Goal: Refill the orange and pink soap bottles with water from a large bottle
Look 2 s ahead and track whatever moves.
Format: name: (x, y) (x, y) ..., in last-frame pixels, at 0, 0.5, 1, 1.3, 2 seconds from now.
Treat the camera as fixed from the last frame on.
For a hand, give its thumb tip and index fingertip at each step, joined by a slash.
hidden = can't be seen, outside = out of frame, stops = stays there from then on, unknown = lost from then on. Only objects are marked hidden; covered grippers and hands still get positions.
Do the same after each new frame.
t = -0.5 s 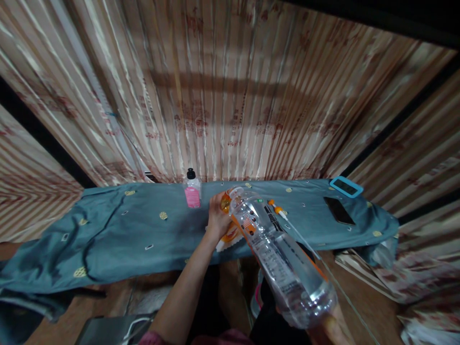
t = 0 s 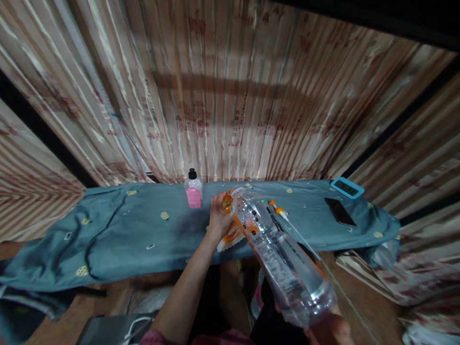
left hand: (237, 203)/(232, 196) (238, 203)/(231, 195) (238, 210)/(232, 192) (240, 212)/(231, 192) (241, 213)/(234, 192)
right hand: (332, 315)/(300, 284) (327, 289)/(296, 278) (326, 281)/(299, 264) (332, 284)/(298, 263) (328, 284)/(296, 265)

